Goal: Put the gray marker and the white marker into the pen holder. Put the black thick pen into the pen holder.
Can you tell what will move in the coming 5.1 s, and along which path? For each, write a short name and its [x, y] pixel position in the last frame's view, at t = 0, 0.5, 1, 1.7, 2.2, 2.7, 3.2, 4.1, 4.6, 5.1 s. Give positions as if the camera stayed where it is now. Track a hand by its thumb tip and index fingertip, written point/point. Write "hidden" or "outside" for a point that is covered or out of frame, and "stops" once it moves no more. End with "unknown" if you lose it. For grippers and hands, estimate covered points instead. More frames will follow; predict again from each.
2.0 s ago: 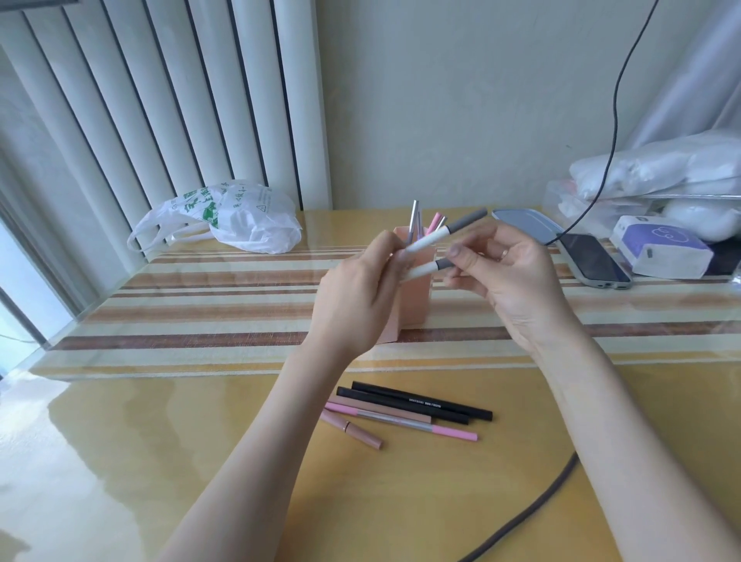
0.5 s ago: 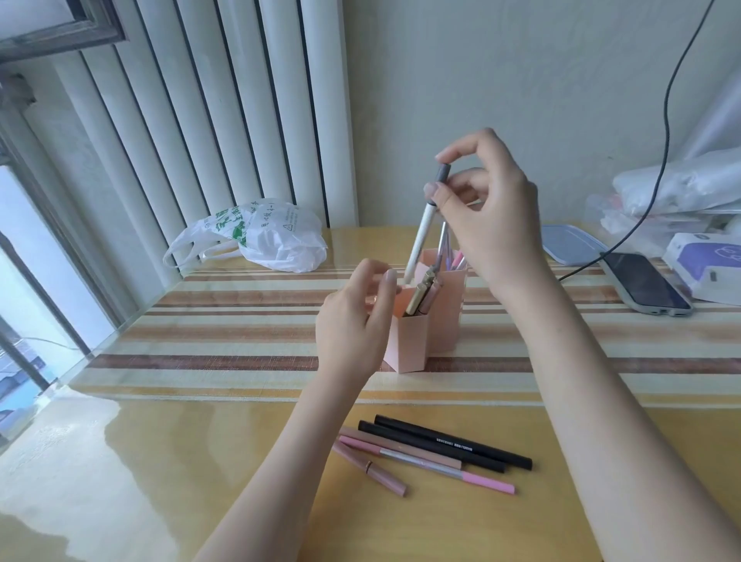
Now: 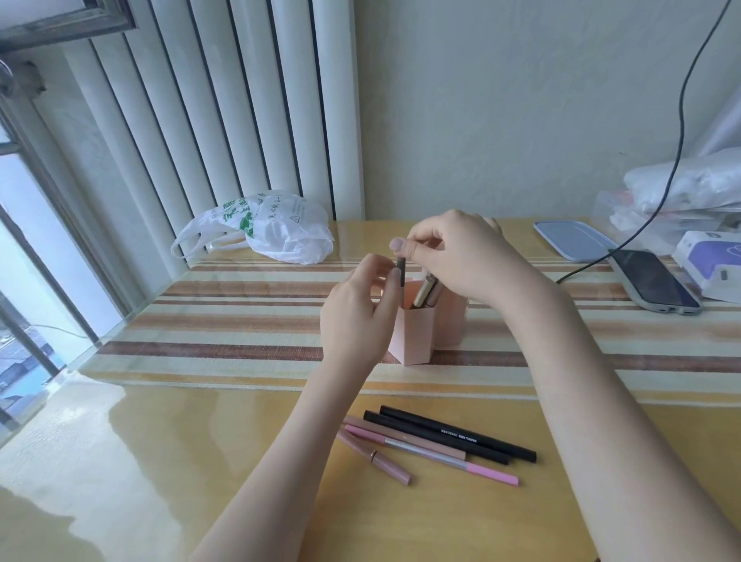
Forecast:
white marker with gray cap: [399, 290] [410, 286] stops
long black pen: [459, 433] [459, 433] [439, 429] [467, 297] [437, 247] [395, 210] [382, 223] [373, 226] [388, 222] [389, 223]
thick black pen: [437, 437] [437, 437] [418, 433] [450, 307] [421, 236] [406, 248] [432, 218] [422, 223] [402, 237] [404, 235]
left hand: [393, 268]/[396, 276] [411, 281]/[415, 280] [409, 279]/[420, 279] [429, 274]/[429, 274] [399, 255]/[400, 261] [380, 252]/[388, 279] [378, 252]/[404, 241] [382, 262]/[395, 248] [391, 255]/[408, 255] [395, 257]/[414, 251]
right hand: [389, 233]/[406, 259] [434, 249]/[443, 251] [441, 452]/[448, 427] [464, 304]/[465, 327] [441, 193]/[423, 213] [412, 221]/[405, 217] [455, 184]/[458, 169] [443, 192]/[453, 173] [414, 201]/[402, 181] [405, 199]/[399, 194]

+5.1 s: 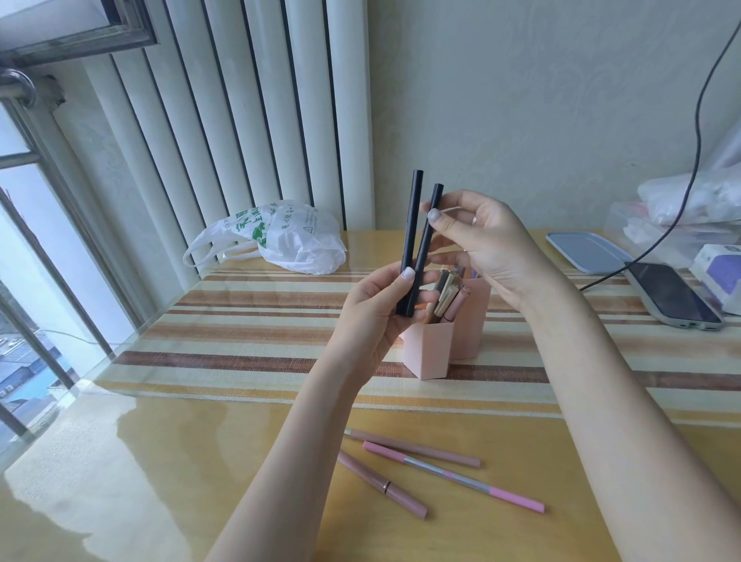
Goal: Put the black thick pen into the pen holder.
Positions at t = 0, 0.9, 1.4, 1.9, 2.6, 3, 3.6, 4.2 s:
long black pen: [410, 238] [357, 252] [329, 256] [310, 242] [305, 240] [347, 245] [368, 251] [424, 254]
thick black pen: [424, 249] [418, 223] [393, 236] [365, 253] [371, 243] [452, 235] [417, 299] [428, 305]
left hand: [414, 271]/[434, 265] [373, 269]/[382, 263] [355, 257]/[358, 260] [351, 250]/[343, 250] [343, 248]/[341, 250] [350, 251]/[389, 255] [369, 260]/[390, 254] [416, 285]/[428, 255]
right hand: [425, 213]/[418, 208] [449, 193]/[454, 192] [434, 221]/[445, 222] [411, 265]/[405, 256] [410, 229]/[404, 222] [470, 181]/[485, 158] [428, 254]/[439, 259] [434, 201]/[434, 187]

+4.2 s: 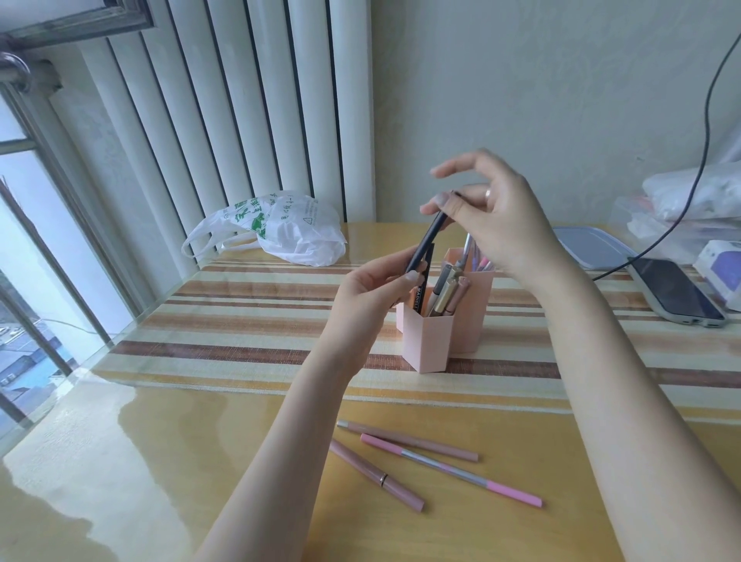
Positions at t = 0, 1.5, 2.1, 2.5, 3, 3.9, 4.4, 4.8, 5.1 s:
long black pen: [425, 246] [433, 285] [429, 295] [429, 212] [485, 182] [476, 265] [456, 266] stops
pink and silver pen: [449, 470] [449, 470] [449, 470] [449, 470] [449, 470] [449, 470] [449, 470] [449, 470] [414, 454]
left hand: [416, 277]/[429, 247] [419, 289]/[429, 275] [427, 287]/[438, 280] [417, 267]/[431, 270] [468, 312]/[436, 265] [444, 338]/[432, 277] [453, 339]/[435, 275] [410, 327]/[382, 277] [386, 469]/[400, 416]
right hand: [436, 191]/[436, 177] [454, 233]/[430, 233] [436, 255]/[432, 258] [428, 208]/[437, 203] [502, 188]/[488, 170] [464, 229]/[476, 241] [517, 218]/[497, 224] [479, 382]/[470, 382] [424, 470]/[432, 439]

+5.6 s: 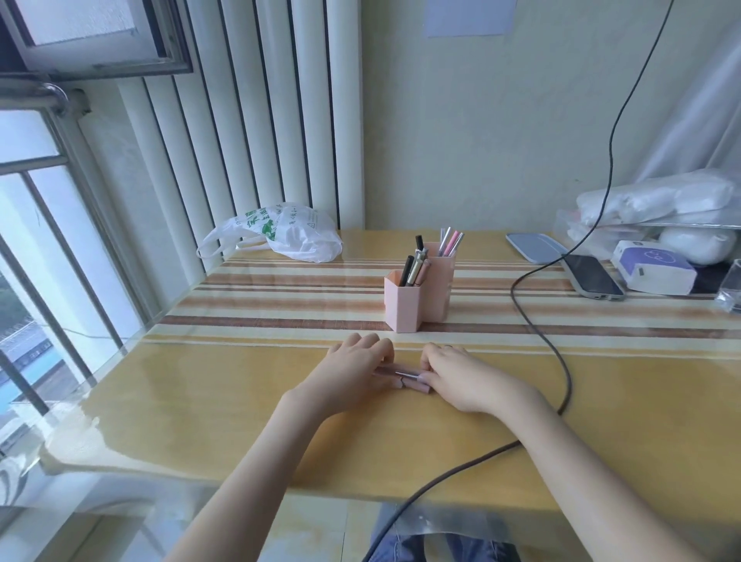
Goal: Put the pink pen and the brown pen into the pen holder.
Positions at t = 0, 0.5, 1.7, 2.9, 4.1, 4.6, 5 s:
pink and silver pen: [408, 375] [442, 319] [436, 239] [417, 224] stops
thin brown pen: [396, 369] [419, 297] [387, 254] [413, 220] [400, 256] [400, 250] [400, 250]
thick brown pen with metal ring: [399, 381] [414, 315] [380, 266] [375, 257] [367, 263] [414, 224] [411, 245]
left hand: [403, 375]/[386, 358] [417, 317]/[398, 335] [381, 267]/[388, 273] [382, 257]/[378, 243] [364, 262]/[372, 252] [403, 263]/[389, 245] [427, 294]/[406, 261]
right hand: [419, 368]/[423, 369] [457, 296]/[452, 290] [433, 224]/[432, 222] [439, 197]/[435, 188] [404, 226]/[398, 239] [431, 190]/[441, 181] [412, 205]/[426, 200]

